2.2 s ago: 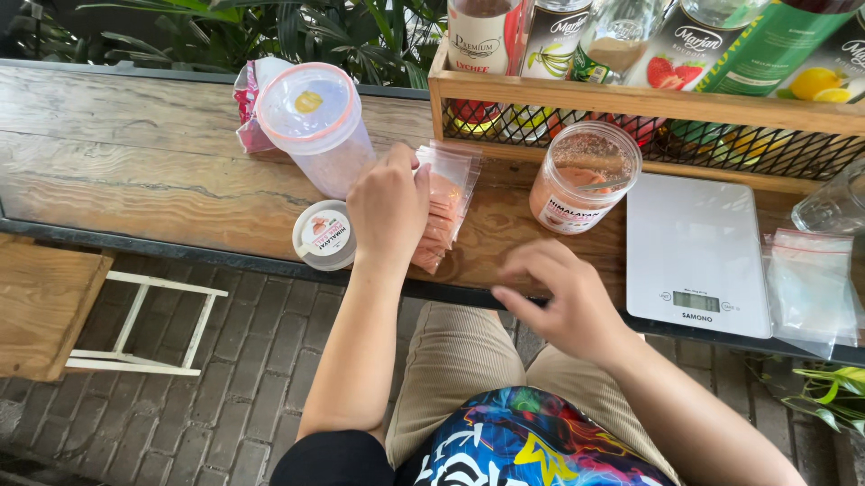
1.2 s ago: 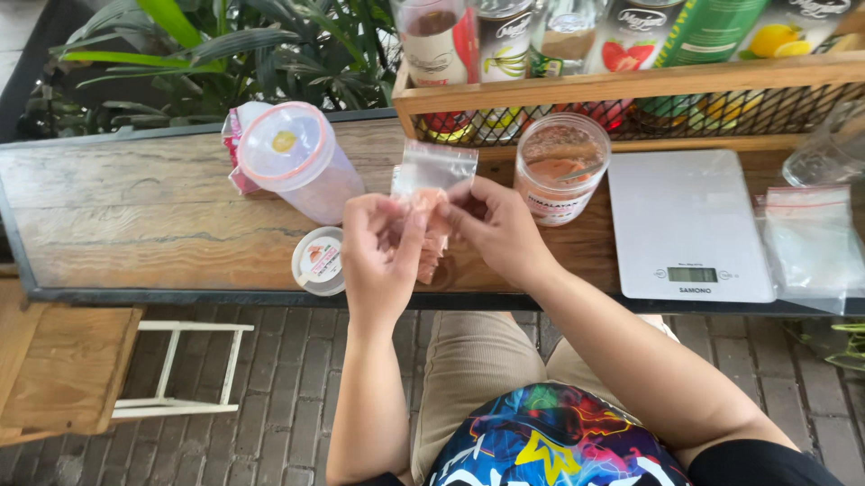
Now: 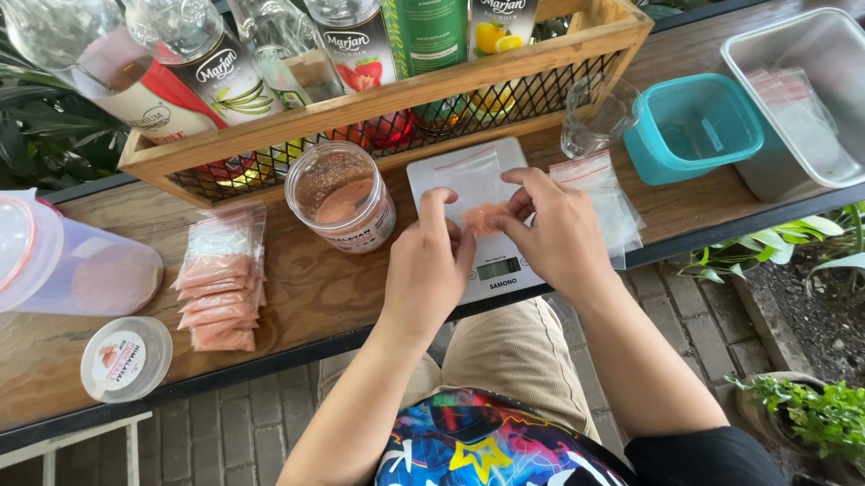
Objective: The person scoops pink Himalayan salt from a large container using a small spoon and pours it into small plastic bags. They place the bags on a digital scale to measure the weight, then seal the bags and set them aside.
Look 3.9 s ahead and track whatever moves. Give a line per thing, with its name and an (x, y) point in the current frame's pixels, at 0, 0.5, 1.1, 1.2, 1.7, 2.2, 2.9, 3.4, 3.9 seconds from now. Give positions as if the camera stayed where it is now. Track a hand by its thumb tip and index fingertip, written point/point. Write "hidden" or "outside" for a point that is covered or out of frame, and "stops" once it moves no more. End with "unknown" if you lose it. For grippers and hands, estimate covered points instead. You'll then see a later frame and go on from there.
small zip bag for pink salt: (478, 196) (477, 193) (477, 193) (477, 193) (477, 193) (479, 200) (443, 185) (462, 155) (476, 165)
left hand: (468, 234)/(452, 201) (454, 241)/(443, 235) (399, 279)/(396, 289) (398, 278)/(396, 290) (396, 279)/(393, 291) (391, 290)/(386, 302) (472, 222)/(459, 215) (464, 169)/(468, 175) (475, 185)/(481, 189)
right hand: (498, 219)/(505, 181) (537, 195)/(553, 170) (589, 207)/(595, 210) (584, 206)/(590, 210) (542, 198)/(546, 196) (488, 170)/(470, 150) (488, 158)/(492, 154) (480, 161)/(490, 180) (492, 172)/(505, 194)

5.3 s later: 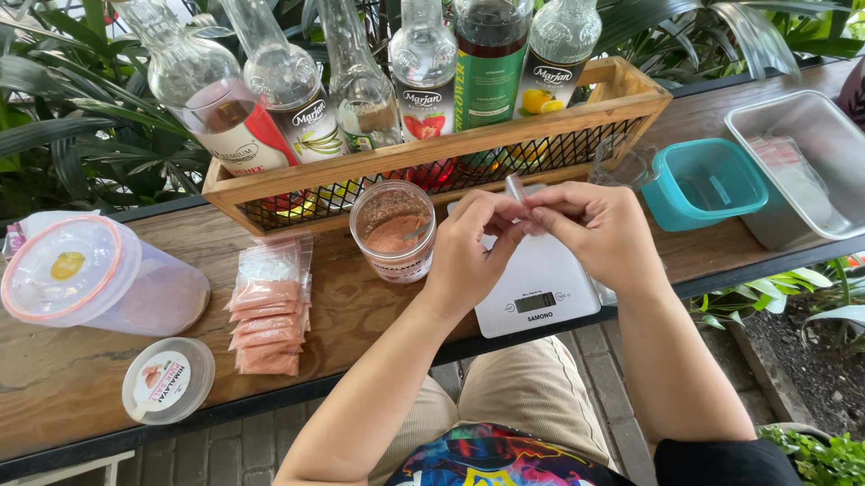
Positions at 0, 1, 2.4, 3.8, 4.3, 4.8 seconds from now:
small zip bag for pink salt: (518, 201) (512, 213) (545, 209) (420, 180) (409, 188) (411, 184)
left hand: (529, 218)/(520, 210) (517, 220)/(521, 222) (537, 198)/(523, 204) (376, 198)/(372, 196) (377, 205)/(374, 195) (373, 199)/(375, 205)
right hand: (535, 211)/(526, 201) (521, 232)/(540, 218) (573, 214)/(599, 198) (442, 184)/(455, 171) (435, 184)/(446, 172) (441, 188)/(444, 167)

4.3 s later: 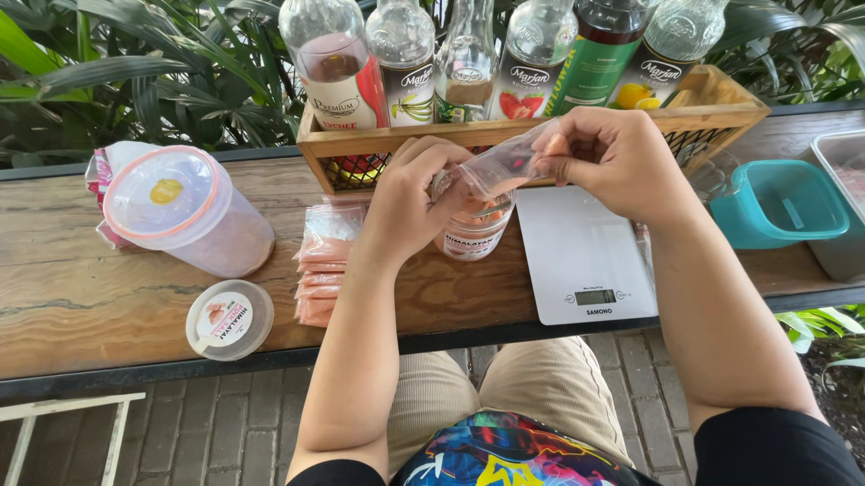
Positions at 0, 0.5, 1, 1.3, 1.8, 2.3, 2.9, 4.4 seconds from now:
small zip bag for pink salt: (510, 162) (510, 159) (511, 157) (507, 151) (506, 153) (499, 147) (502, 151) (496, 138)
left hand: (473, 175)/(473, 165) (468, 169)/(468, 175) (471, 164)/(470, 167) (469, 160)/(468, 161) (469, 159)/(468, 161) (463, 159)/(464, 162) (466, 162)/(467, 166) (458, 156)/(461, 159)
right hand: (530, 163)/(544, 152) (535, 168)/(541, 147) (524, 180)/(527, 162) (522, 176)/(525, 157) (511, 178)/(514, 153) (511, 168)/(514, 145) (508, 180)/(513, 159) (511, 176)/(516, 152)

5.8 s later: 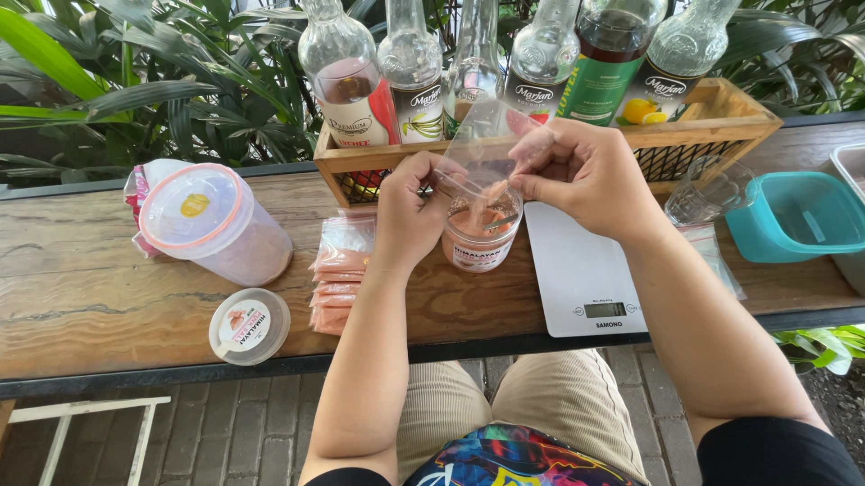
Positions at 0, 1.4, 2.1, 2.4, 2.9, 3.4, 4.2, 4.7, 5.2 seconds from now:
small zip bag for pink salt: (487, 149) (481, 155) (493, 157) (490, 161) (489, 165) (490, 174) (506, 146) (517, 172) (638, 272)
left hand: (462, 176)/(466, 175) (457, 190)/(464, 187) (462, 187)/(466, 190) (455, 189)/(459, 191) (450, 196)/(458, 191) (449, 187)/(455, 185) (442, 168)/(469, 167) (479, 175)/(481, 169) (641, 248)/(635, 247)
right hand: (511, 182)/(519, 160) (489, 198)/(491, 180) (492, 187)/(491, 176) (495, 167)/(507, 178) (489, 177)/(497, 161) (500, 172)/(495, 128) (531, 139)/(539, 128) (530, 205)/(545, 163) (635, 254)/(640, 247)

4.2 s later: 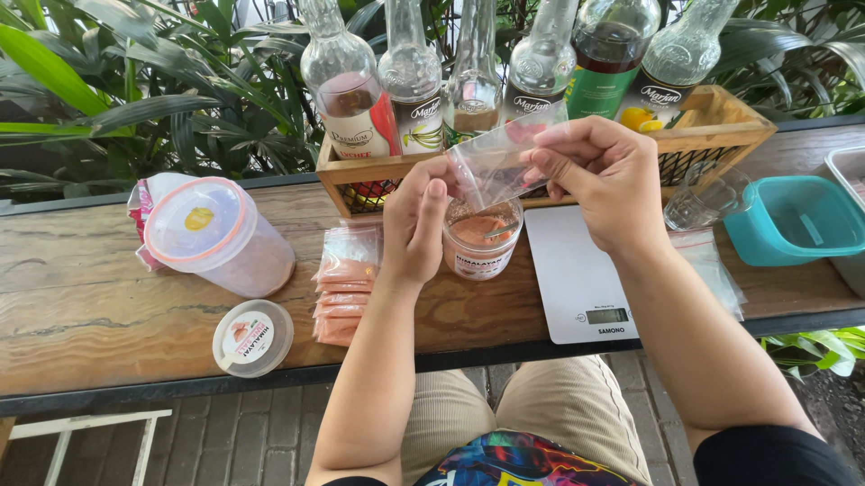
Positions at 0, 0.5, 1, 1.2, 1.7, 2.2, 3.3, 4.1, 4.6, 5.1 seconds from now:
small zip bag for pink salt: (506, 158) (516, 183) (640, 279) (689, 285) (699, 279) (700, 251) (699, 273) stops
left hand: (443, 181)/(469, 178) (480, 186)/(481, 180) (641, 256)/(635, 255) (681, 274)/(681, 274) (672, 245)/(674, 250) (643, 238)/(648, 245) (456, 339)/(455, 321) (337, 256)/(323, 260) (339, 258)/(333, 254) (317, 261)/(305, 255)
right hand: (530, 150)/(537, 139) (530, 215)/(544, 173) (635, 262)/(640, 254) (669, 280)/(673, 275) (718, 253)/(729, 246) (679, 278)/(692, 252) (609, 334)/(605, 327) (380, 281)/(388, 281) (356, 265)/(378, 276) (367, 258)/(379, 270)

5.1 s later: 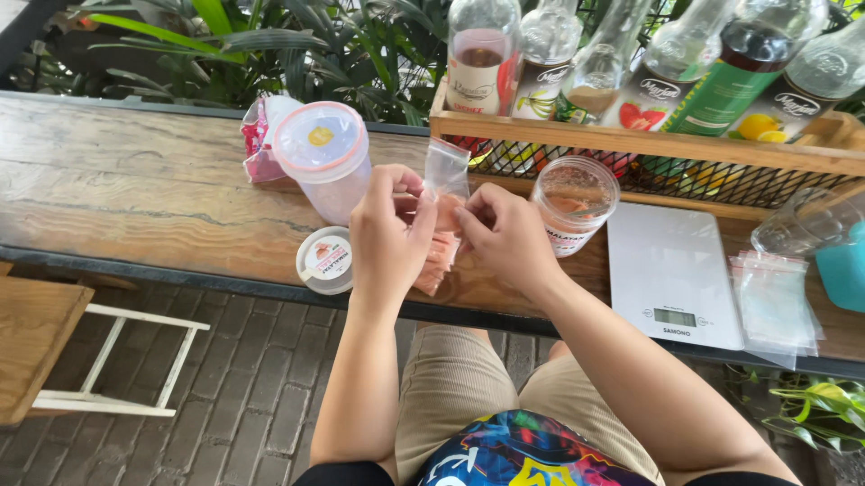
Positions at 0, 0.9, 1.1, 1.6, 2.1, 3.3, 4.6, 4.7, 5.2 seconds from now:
small zip bag for pink salt: (445, 185) (681, 220) (686, 233) (680, 247) (678, 248) (666, 252) (691, 245) stops
left hand: (423, 196)/(414, 188) (679, 258)/(638, 209) (683, 260)/(647, 214) (669, 273)/(667, 223) (616, 288)/(613, 285) (628, 289)/(624, 282) (718, 247)/(721, 255) (717, 244)/(719, 250) (698, 238)/(689, 259)
right hand: (461, 207)/(468, 221) (688, 261)/(718, 238) (698, 258)/(708, 250) (695, 265)/(711, 245) (753, 279)/(774, 272) (676, 235)/(670, 212) (696, 260)/(697, 257) (694, 259)/(699, 255) (700, 255)/(709, 263)

